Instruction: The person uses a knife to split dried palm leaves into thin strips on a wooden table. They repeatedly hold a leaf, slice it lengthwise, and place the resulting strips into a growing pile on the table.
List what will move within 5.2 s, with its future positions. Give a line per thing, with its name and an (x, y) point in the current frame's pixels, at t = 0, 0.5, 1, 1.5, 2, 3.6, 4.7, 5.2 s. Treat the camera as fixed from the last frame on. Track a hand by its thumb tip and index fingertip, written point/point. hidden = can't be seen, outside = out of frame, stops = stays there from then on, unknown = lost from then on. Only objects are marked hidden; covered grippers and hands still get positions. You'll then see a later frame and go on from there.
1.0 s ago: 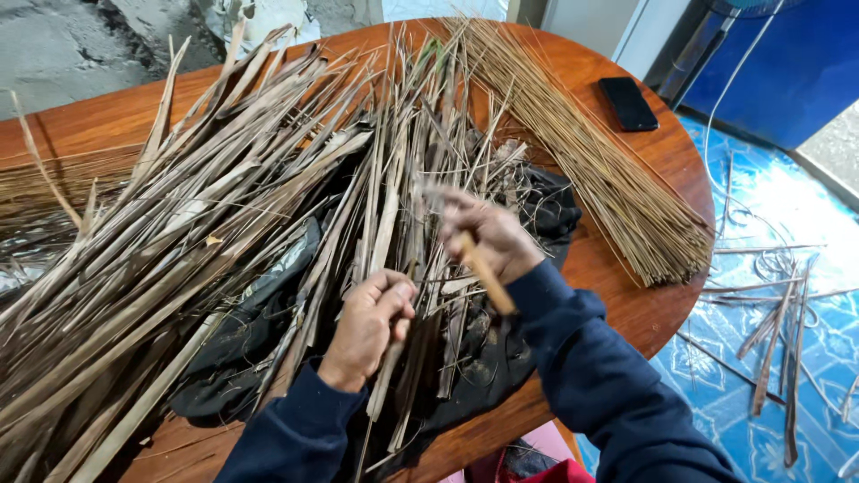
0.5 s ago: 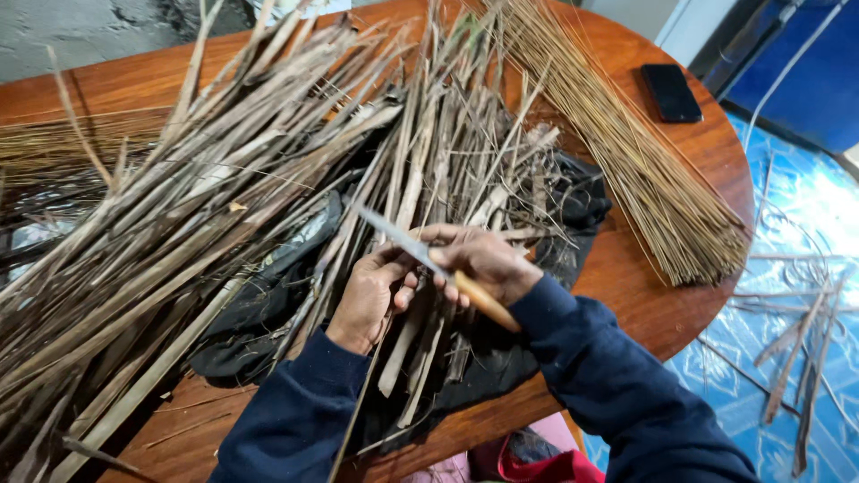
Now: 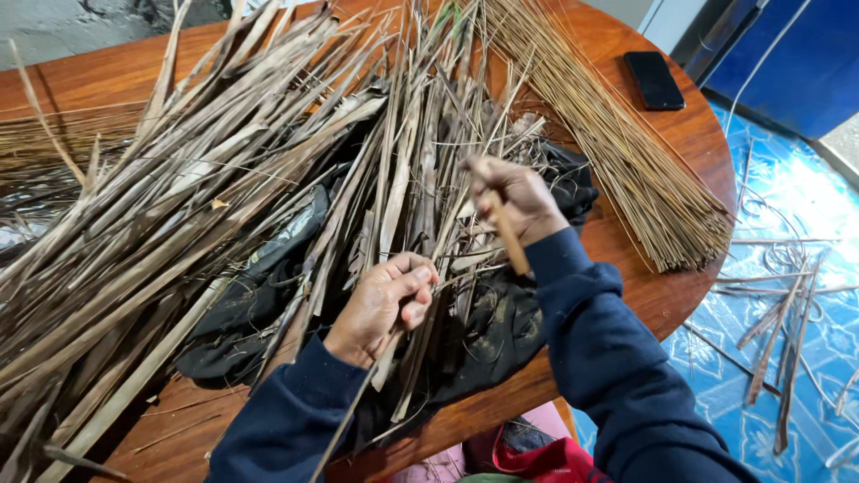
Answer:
wooden-handled knife: (494, 208) (429, 264) (457, 247) (490, 195) (465, 217) (479, 194) (460, 222) (423, 253)
thin palm leaf rib: (393, 338) (366, 324) (376, 320) (409, 308) (419, 257) hidden (337, 313) (393, 270)
left hand: (430, 268)/(436, 272) (394, 245)/(405, 247) (404, 254)/(413, 259) (424, 268)/(435, 270) (415, 262)/(414, 262) outside (260, 364)/(264, 342) (380, 271)/(379, 266)
right hand: (477, 170)/(466, 162) (420, 252)/(400, 234) (438, 221)/(420, 206) (483, 176)/(468, 162) (459, 198)/(452, 188) (475, 176)/(471, 173) (454, 203)/(454, 195) (418, 237)/(409, 225)

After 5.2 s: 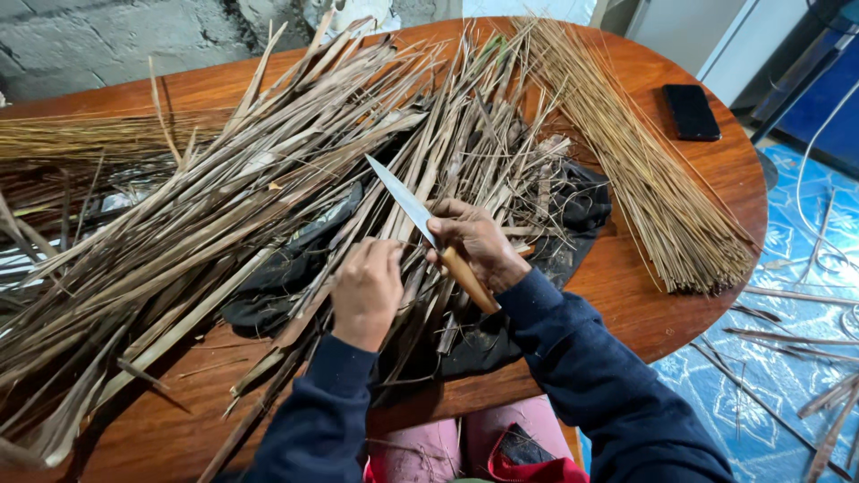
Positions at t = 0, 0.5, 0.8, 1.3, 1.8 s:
wooden-handled knife: (434, 239) (430, 250) (490, 199) (423, 258) (502, 195)
thin palm leaf rib: (407, 251) (403, 258) (394, 266) (399, 266) (403, 269)
left hand: (396, 252)/(396, 248) (392, 257)/(394, 256) (370, 289)/(373, 287) (382, 278)/(389, 266) (347, 316)/(360, 310)
right hand: (429, 223)/(425, 213) (424, 233)/(417, 226) (484, 183)/(483, 178) (416, 247)/(415, 249) (501, 175)/(498, 172)

